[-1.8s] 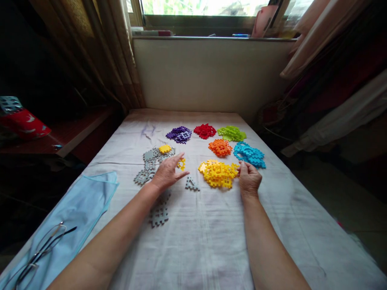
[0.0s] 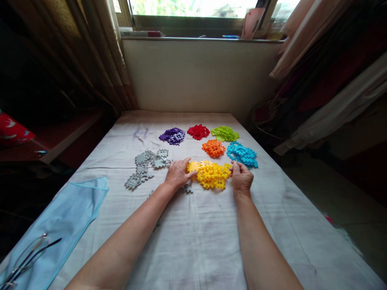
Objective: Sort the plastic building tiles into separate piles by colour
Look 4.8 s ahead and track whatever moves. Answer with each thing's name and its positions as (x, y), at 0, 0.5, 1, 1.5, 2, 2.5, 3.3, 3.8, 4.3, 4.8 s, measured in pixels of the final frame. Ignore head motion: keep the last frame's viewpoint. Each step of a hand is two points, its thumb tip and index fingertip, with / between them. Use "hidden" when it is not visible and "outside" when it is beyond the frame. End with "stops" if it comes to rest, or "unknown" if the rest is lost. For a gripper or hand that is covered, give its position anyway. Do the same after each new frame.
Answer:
pile of yellow tiles: (212, 175) (212, 175) (212, 175) (212, 175) (212, 175) (197, 172) (181, 155) (181, 149) (183, 153) (183, 153)
grey triangular tile: (187, 188) (185, 187) (184, 192) (162, 177) stops
grey square window tile: hidden hidden hidden (147, 226) (144, 201) (151, 223) stops
left hand: (195, 172)/(190, 159) (189, 189)/(184, 169) (186, 196)/(184, 188) (162, 206)/(162, 183) (163, 180)/(162, 163) (163, 163)/(164, 155) (180, 165)/(173, 154) (180, 158)/(173, 146) (146, 163)/(145, 157) (166, 177)/(166, 170)
right hand: (234, 162)/(230, 163) (234, 162)/(230, 163) (233, 162)/(229, 163) (232, 162)/(229, 164) (233, 163)/(229, 163) (199, 175)/(209, 163) (182, 156)/(187, 147) (182, 147)/(187, 139) (185, 169)/(181, 163) (180, 192)/(177, 188)

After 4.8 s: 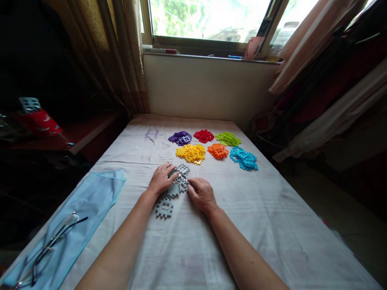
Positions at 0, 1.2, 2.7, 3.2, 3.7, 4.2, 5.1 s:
small grey tile: hidden (184, 182) (189, 183) (211, 174) (206, 176) (206, 173) hidden
grey triangular tile: (172, 173) (172, 173) (172, 173) (172, 173) (172, 173) (187, 189) (207, 172)
left hand: (177, 172)/(176, 167) (131, 165)/(139, 160) stops
right hand: (189, 186)/(186, 182) (206, 176)/(208, 171) (185, 185)/(184, 177) (207, 174)/(208, 169) (202, 176)/(201, 174) (187, 192)/(191, 191) (205, 175)/(207, 174)

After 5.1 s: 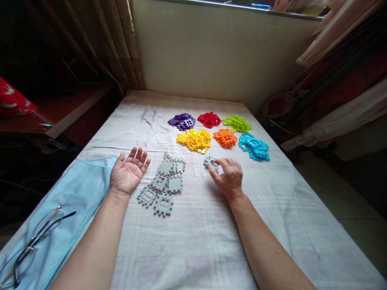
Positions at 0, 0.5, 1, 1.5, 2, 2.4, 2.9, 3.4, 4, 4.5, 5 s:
grey solid square tile: (175, 184) (175, 185) (217, 159) (219, 161) stops
grey solid square tile: (180, 167) (180, 167) (180, 167) (180, 167) (180, 167) (180, 168) (202, 161) stops
grey round tile: (165, 167) (165, 167) (165, 167) (165, 167) (165, 167) (165, 167) (165, 167) (165, 167) (164, 167) (166, 166) (174, 164)
grey square window tile: (160, 181) (160, 181) (160, 181) (160, 181) (160, 181) (160, 181) (160, 181) (160, 181) (160, 181) (160, 178) (157, 172)
left hand: (124, 153)/(134, 149) (124, 153)/(135, 149) (125, 154)/(134, 149) (125, 153)/(134, 149) (126, 153)/(134, 148) (126, 153)/(135, 148) (127, 152)/(135, 148) (126, 153)/(135, 147) (127, 153)/(135, 149) (127, 152)/(135, 148) (136, 154)/(147, 154)
right hand: (210, 166)/(212, 164) (178, 192)/(176, 180) (213, 164)/(218, 155) (220, 163)/(225, 157) (193, 171)/(191, 165) (180, 173)/(179, 162) (202, 167)/(207, 154) (204, 168)/(208, 155) (168, 174)/(168, 164) (171, 172)/(165, 161) (182, 167)/(180, 162)

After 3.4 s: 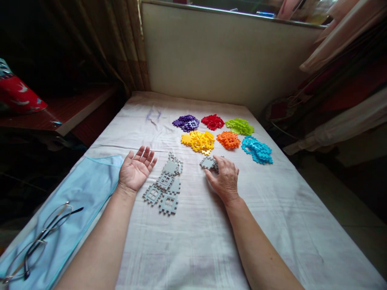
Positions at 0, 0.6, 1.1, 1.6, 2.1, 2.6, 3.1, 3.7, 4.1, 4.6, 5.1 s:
grey round tile: (171, 168) (170, 167) (172, 166) (180, 163) (226, 163) stops
grey square window tile: (165, 181) (165, 181) (165, 177) (163, 171) (168, 175) (170, 175) (188, 184) (189, 184) (222, 166) (221, 169) (218, 176)
left hand: (133, 152)/(142, 146) (133, 152)/(142, 148) (134, 151)/(142, 147) (143, 153)/(153, 153) (144, 153)/(154, 152) (133, 154)/(153, 150) (133, 154)/(156, 150) (126, 149)/(140, 144) (127, 149)/(141, 144) stops
right hand: (209, 169)/(213, 157) (173, 173)/(173, 164) (176, 171)/(171, 161) (187, 167)/(185, 162) (234, 163)/(233, 161) (212, 170)/(206, 167) (201, 174)/(195, 173) (185, 192)/(189, 180) (214, 170)/(222, 157) (216, 174)/(220, 162) (196, 180)/(193, 179)

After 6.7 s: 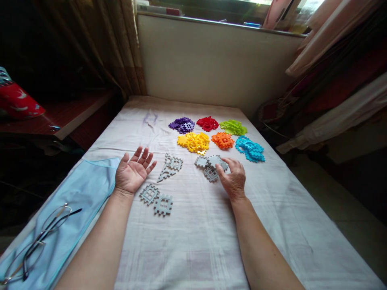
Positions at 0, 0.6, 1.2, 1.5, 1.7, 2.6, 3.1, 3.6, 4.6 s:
grey square window tile: (163, 205) (164, 206) (198, 169) (226, 169) (225, 169) (220, 170) (220, 170) hidden hidden
grey square window tile: (175, 164) (175, 164) (175, 164) (175, 164) (175, 164) (175, 164) (174, 165) (203, 164) (203, 163)
right hand: (218, 165)/(220, 159) (169, 205)/(169, 192) (196, 177)/(201, 165) (219, 168)/(225, 163) (219, 168)/(224, 163) (180, 168)/(178, 160) (176, 172)/(176, 164) (207, 174)/(207, 168) (167, 180)/(169, 178)

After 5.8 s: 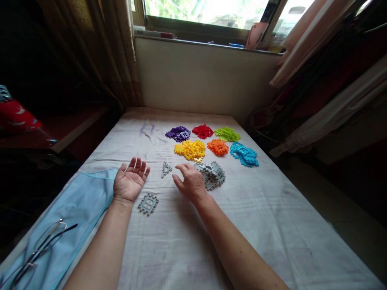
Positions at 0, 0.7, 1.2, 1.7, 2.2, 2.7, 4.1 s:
grey triangular tile: (166, 169) (189, 173) (205, 171) (203, 171) hidden hidden hidden
grey square window tile: (148, 204) (148, 204) (148, 204) (146, 205) (209, 167) (215, 173) hidden
left hand: (127, 163)/(133, 159) (127, 165)/(134, 160) (126, 166)/(132, 161) (119, 174)/(126, 169) (119, 176)/(125, 171) (118, 180)/(123, 174) (110, 177)/(123, 169)
right hand: (175, 173)/(176, 167) (185, 183)/(186, 171) (210, 177)/(206, 172) (145, 219)/(149, 199) (206, 169)/(210, 161) (214, 188)/(210, 184) (220, 169)/(220, 163)

